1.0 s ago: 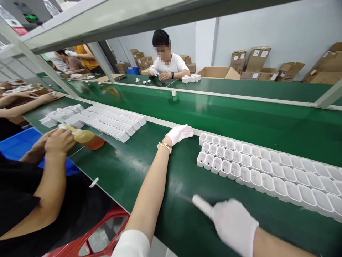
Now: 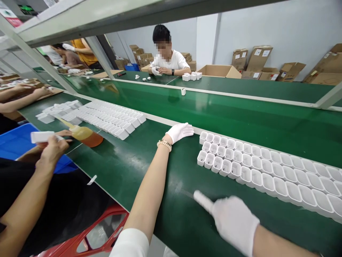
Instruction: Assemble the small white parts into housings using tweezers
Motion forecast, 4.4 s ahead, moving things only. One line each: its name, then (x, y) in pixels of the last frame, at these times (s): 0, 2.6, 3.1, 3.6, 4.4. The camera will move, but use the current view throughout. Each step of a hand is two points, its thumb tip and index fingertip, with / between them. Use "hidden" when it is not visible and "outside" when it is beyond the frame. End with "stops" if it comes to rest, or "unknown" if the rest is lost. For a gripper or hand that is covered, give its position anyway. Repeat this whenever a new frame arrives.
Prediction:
metal tweezers: (191, 195) (195, 185) (182, 233) (192, 191) (183, 227)
right hand: (220, 227)/(197, 203) (219, 224)/(197, 197) (217, 230)/(193, 208) (218, 227)/(195, 202) (220, 237)/(194, 212)

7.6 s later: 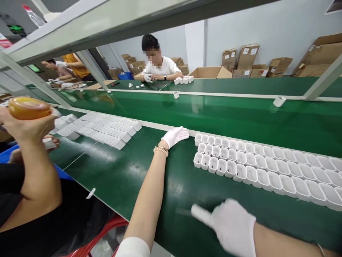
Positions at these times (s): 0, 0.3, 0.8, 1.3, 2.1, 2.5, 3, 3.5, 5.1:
metal tweezers: (188, 213) (190, 203) (189, 209) (187, 218) (189, 218) (188, 238) (193, 195) (187, 239) (189, 226)
right hand: (224, 230)/(197, 207) (223, 233)/(197, 204) (222, 239)/(195, 211) (227, 236)/(194, 209) (228, 232)/(195, 208) (230, 236)/(193, 217) (227, 232)/(197, 204) (233, 242)/(194, 218) (230, 227)/(196, 212)

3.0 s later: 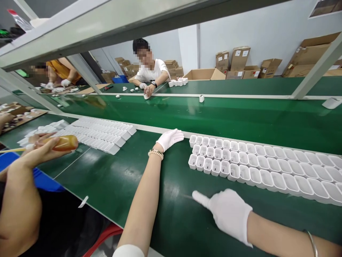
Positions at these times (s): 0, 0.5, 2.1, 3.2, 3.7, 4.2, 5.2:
metal tweezers: (190, 198) (183, 244) (185, 231) (188, 213) (191, 197) (186, 218) (185, 221)
right hand: (224, 234)/(193, 207) (229, 244)/(190, 222) (226, 228)/(193, 215) (215, 222)/(193, 207) (220, 230)/(193, 207) (224, 239)/(190, 212) (226, 239)/(191, 212)

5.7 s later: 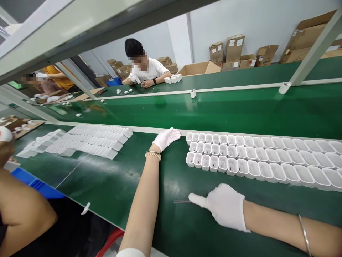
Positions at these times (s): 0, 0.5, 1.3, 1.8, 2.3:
metal tweezers: (186, 202) (195, 179) (131, 243) (129, 225) (148, 192)
left hand: (173, 126)/(176, 128) (171, 134)/(174, 136) (139, 248)/(146, 236) (128, 234)/(127, 224) (145, 199)/(149, 194)
right hand: (220, 218)/(190, 206) (204, 186)/(204, 197) (196, 239)/(191, 221) (195, 227)/(185, 200) (199, 224)/(183, 200)

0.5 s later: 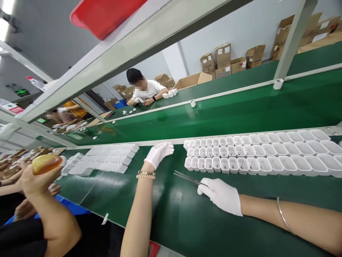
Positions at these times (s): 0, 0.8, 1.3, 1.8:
metal tweezers: (192, 180) (143, 240) (141, 230) (155, 197)
left hand: (169, 144)/(172, 145) (150, 242)/(156, 235) (141, 236)/(140, 230) (153, 204)/(156, 200)
right hand: (200, 185)/(202, 196) (197, 232)/(193, 219) (197, 224)/(187, 201) (201, 221)/(186, 201)

